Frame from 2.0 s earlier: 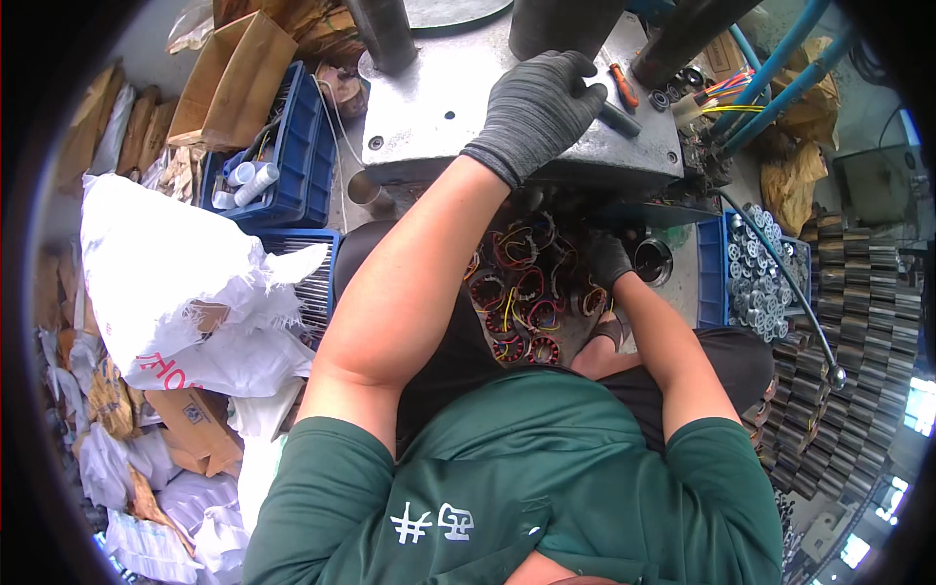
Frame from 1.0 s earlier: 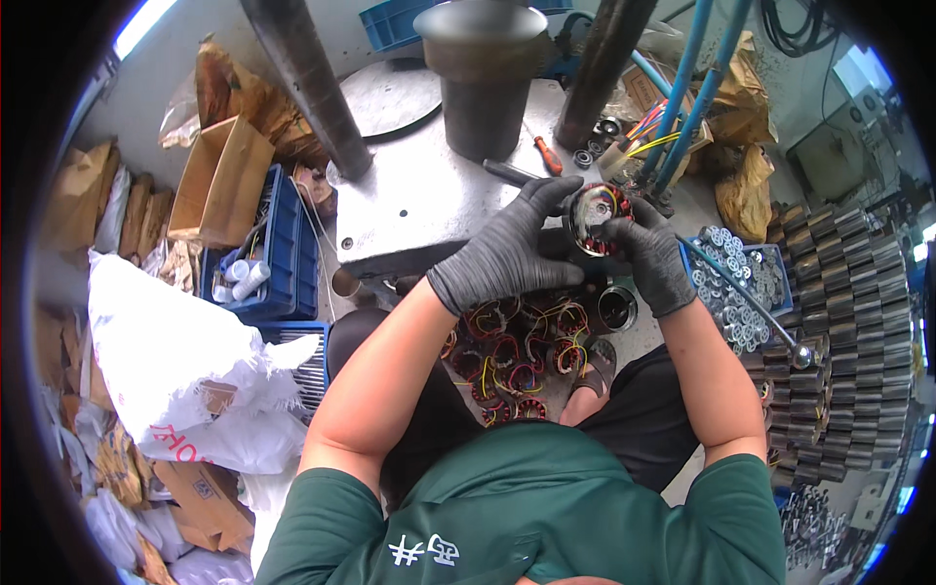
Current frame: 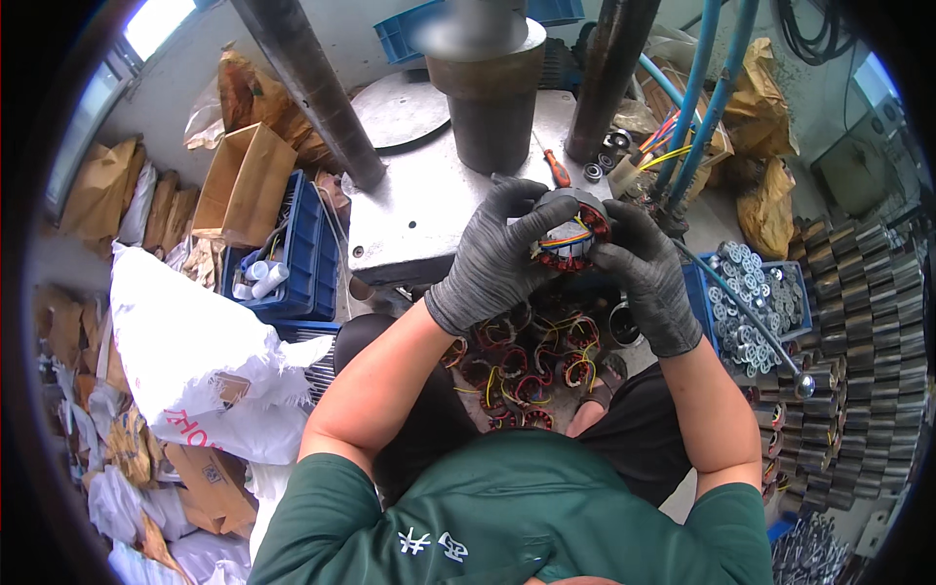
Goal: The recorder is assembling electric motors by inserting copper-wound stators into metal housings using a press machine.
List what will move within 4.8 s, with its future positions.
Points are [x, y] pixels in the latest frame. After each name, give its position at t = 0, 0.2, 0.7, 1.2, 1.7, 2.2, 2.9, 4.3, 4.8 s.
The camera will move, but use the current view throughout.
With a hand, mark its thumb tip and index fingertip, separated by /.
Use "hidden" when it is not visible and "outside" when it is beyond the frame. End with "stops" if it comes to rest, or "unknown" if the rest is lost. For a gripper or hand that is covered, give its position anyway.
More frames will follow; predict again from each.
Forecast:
copper-wound stator with red insulation: [570, 234] [569, 232] [531, 63] outside outside stops
shiny cylindrical steel motor housing: [364, 290] [364, 290] [364, 290] [364, 290] [364, 290] [364, 290] [364, 290] [343, 324] [406, 185]
left hand: [558, 263]/[571, 197] [554, 270]/[549, 185] [519, 115]/[465, 24] outside outside [458, 22]/outside [388, 416]/[375, 408] [337, 334]/[333, 341] [393, 190]/[398, 160]
right hand: [596, 250]/[597, 210] [597, 246]/[595, 207] [577, 247]/[576, 217] [543, 265]/[540, 235] [547, 280]/[541, 244] [596, 292]/[593, 252] [630, 314]/[611, 277] [600, 310]/[583, 279] [549, 258]/[548, 204]

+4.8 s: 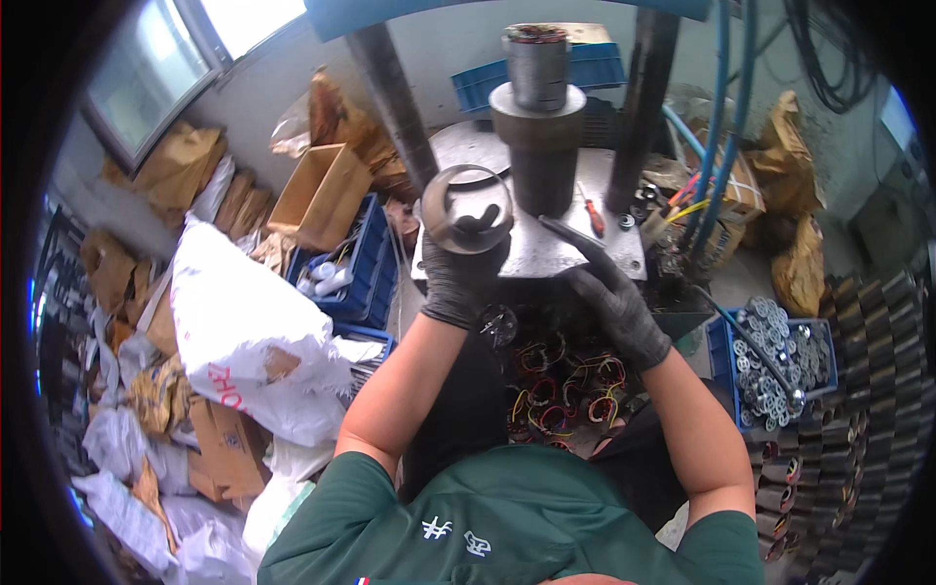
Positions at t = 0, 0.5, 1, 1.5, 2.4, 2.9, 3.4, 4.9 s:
shiny cylindrical steel motor housing: [467, 211] [573, 228] [568, 253] [559, 255] [528, 250] [513, 235] [427, 63] [520, 2]
press control lever with ball knob: [750, 341] [750, 341] [750, 341] [750, 341] [751, 342] [748, 263] [741, 268] [749, 278]
left hand: [454, 218]/[461, 193] [572, 277]/[571, 242] [521, 235]/[574, 244] [517, 233]/[566, 240] [502, 244]/[535, 231] [482, 224]/[525, 221] [428, 68]/[440, 57] outside
right hand: [572, 278]/[576, 238] [604, 260]/[593, 242] [602, 277]/[604, 254] [634, 253]/[638, 241] [799, 387]/[807, 377] [826, 212]/[820, 215] [825, 212]/[817, 217] [807, 218]/[802, 218]

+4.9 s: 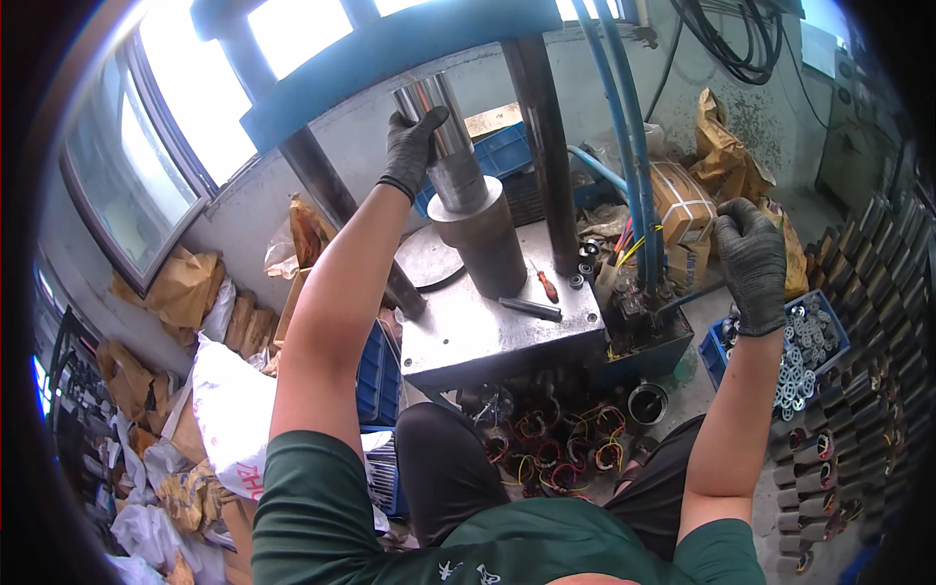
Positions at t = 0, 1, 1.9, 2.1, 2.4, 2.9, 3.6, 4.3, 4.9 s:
shiny cylindrical steel motor housing: [433, 117] [443, 123] [444, 119] [445, 121] [444, 125] [445, 128] [443, 137] [451, 138] [454, 149]
press control lever with ball knob: [698, 291] [688, 336] [694, 367] [694, 368] [696, 366] [699, 288] [693, 366] stops
left hand: [445, 111]/[421, 110] [473, 163]/[442, 149] [478, 163]/[447, 154] [479, 163]/[445, 154] [479, 163]/[445, 153] [471, 154]/[451, 139] [452, 146]/[443, 137] [470, 161]/[442, 150] [472, 162]/[442, 151]
right hand: [722, 212]/[721, 213] [719, 372]/[716, 357] [703, 435]/[717, 438] [704, 434]/[717, 436] [706, 432]/[719, 434] [725, 210]/[719, 194] [703, 433]/[712, 432] [703, 432]/[706, 424] [711, 439]/[711, 426]

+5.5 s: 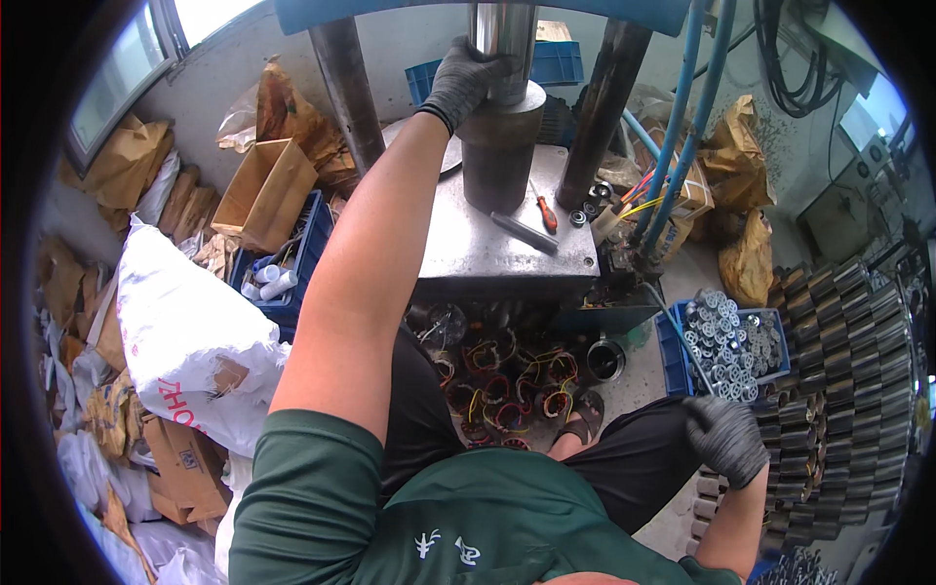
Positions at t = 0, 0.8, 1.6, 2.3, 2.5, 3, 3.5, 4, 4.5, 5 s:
shiny cylindrical steel motor housing: [502, 47] [502, 52] [503, 55] [506, 55] [502, 55] [506, 56] [507, 54] [480, 85] [449, 193] [443, 194]
grey cylindrical metal mandrel: [506, 97] [506, 97] [506, 97] [506, 97] [506, 97] [506, 97] [513, 97] [492, 156] [472, 223] [465, 225]
press control lever with ball knob: [686, 341] [686, 340] [688, 339] [688, 336] [687, 339] [690, 333] [717, 258] [712, 253] [695, 309] [707, 328]
left hand: [518, 63]/[484, 47] [518, 70]/[490, 60] [519, 74]/[488, 65] [521, 74]/[490, 64] [517, 73]/[485, 63] [521, 75]/[490, 62] [530, 66]/[479, 43] [519, 119]/[464, 74] [457, 192]/[450, 185] [451, 196]/[451, 187]
right hand: [697, 418]/[695, 397] [697, 416]/[694, 400] [700, 410]/[698, 391] [705, 402]/[700, 383] [700, 413]/[694, 396] [718, 388]/[712, 372] [750, 168]/[761, 173] [739, 168]/[763, 139] [660, 356]/[666, 317] [464, 246]/[473, 200]

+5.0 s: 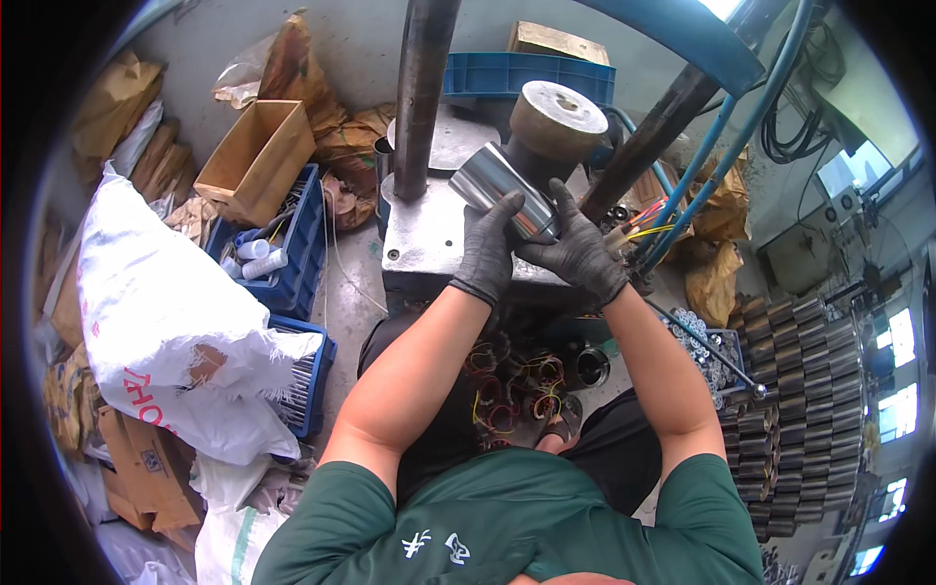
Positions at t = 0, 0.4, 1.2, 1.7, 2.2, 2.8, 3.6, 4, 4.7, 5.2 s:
copper-wound stator with red insulation: hidden hidden [532, 169] [639, 325] [647, 517] [676, 549] hidden hidden hidden hidden
shiny cylindrical steel motor housing: [499, 190] [464, 172] [540, 200] [626, 331] [646, 517] [670, 548] [677, 534] hidden hidden hidden
grey cylindrical metal mandrel: [541, 230] [602, 211] [595, 89] [607, 98] stops
left hand: [517, 195]/[506, 184] [468, 165]/[480, 161] [566, 224]/[536, 184] [587, 318]/[601, 274] [538, 304]/[559, 278] [517, 289]/[541, 266] [538, 306]/[555, 278] [557, 294]/[559, 268] [585, 269]/[579, 253] [583, 271]/[576, 255]
right hand: [516, 247]/[519, 201] [597, 234]/[616, 190] [593, 129]/[626, 114] [653, 342]/[644, 323] [623, 500]/[618, 499] [669, 549]/[664, 551] [660, 531]/[656, 527] [678, 411]/[674, 412] [480, 357]/[481, 342] [495, 368]/[490, 347]

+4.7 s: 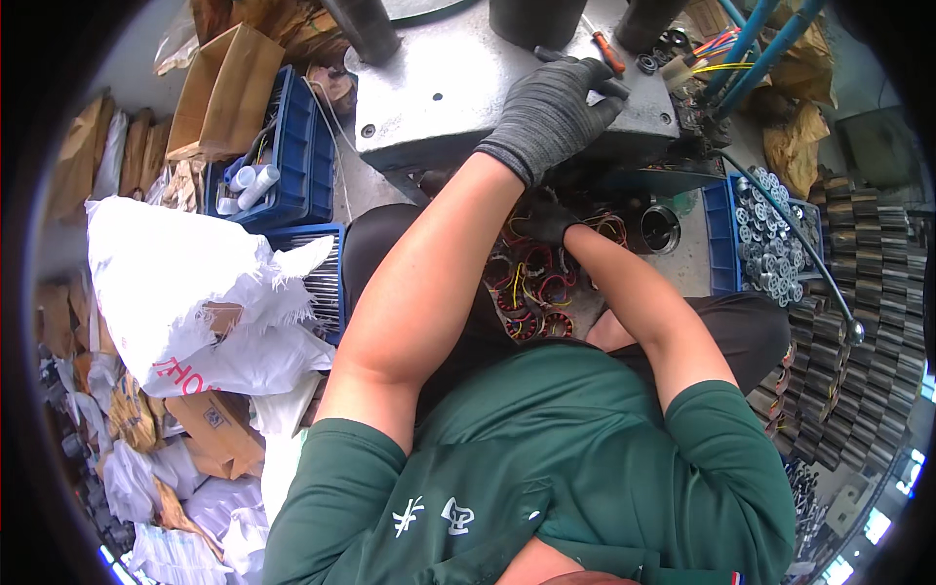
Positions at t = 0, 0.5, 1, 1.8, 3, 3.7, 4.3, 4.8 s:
copper-wound stator with red insulation: hidden [546, 242] [650, 150] [626, 119] [637, 133] [619, 126] [673, 101] hidden
left hand: [617, 108]/[606, 86] [615, 110]/[602, 89] [590, 123]/[594, 89] [603, 120]/[589, 108] [631, 142]/[614, 100] [606, 123]/[588, 96] [631, 142]/[681, 108] unknown
right hand: [515, 224]/[515, 206] [533, 237]/[524, 212] [656, 163]/[650, 130] [648, 148]/[650, 136] [640, 154]/[643, 130] [625, 155]/[634, 121] [722, 122]/[685, 82] [745, 111]/[697, 80]

